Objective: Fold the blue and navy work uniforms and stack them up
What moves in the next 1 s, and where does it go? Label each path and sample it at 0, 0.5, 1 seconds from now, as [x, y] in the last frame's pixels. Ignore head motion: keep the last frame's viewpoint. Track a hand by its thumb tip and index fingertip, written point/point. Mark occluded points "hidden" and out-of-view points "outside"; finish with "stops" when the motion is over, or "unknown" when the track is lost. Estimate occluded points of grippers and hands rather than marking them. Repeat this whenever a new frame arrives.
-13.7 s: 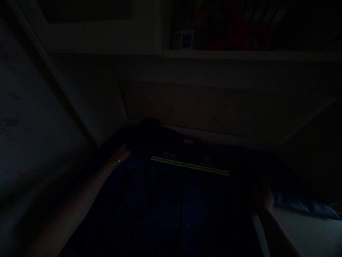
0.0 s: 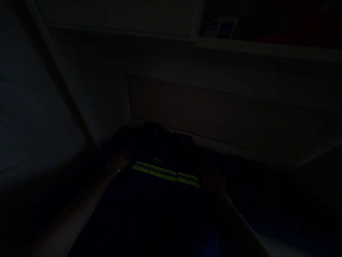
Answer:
navy work jacket with wide reflective stripe: [158, 203] [156, 212] [155, 208]
left hand: [131, 155]/[132, 151] [98, 170]/[97, 172] [125, 147]/[120, 144]

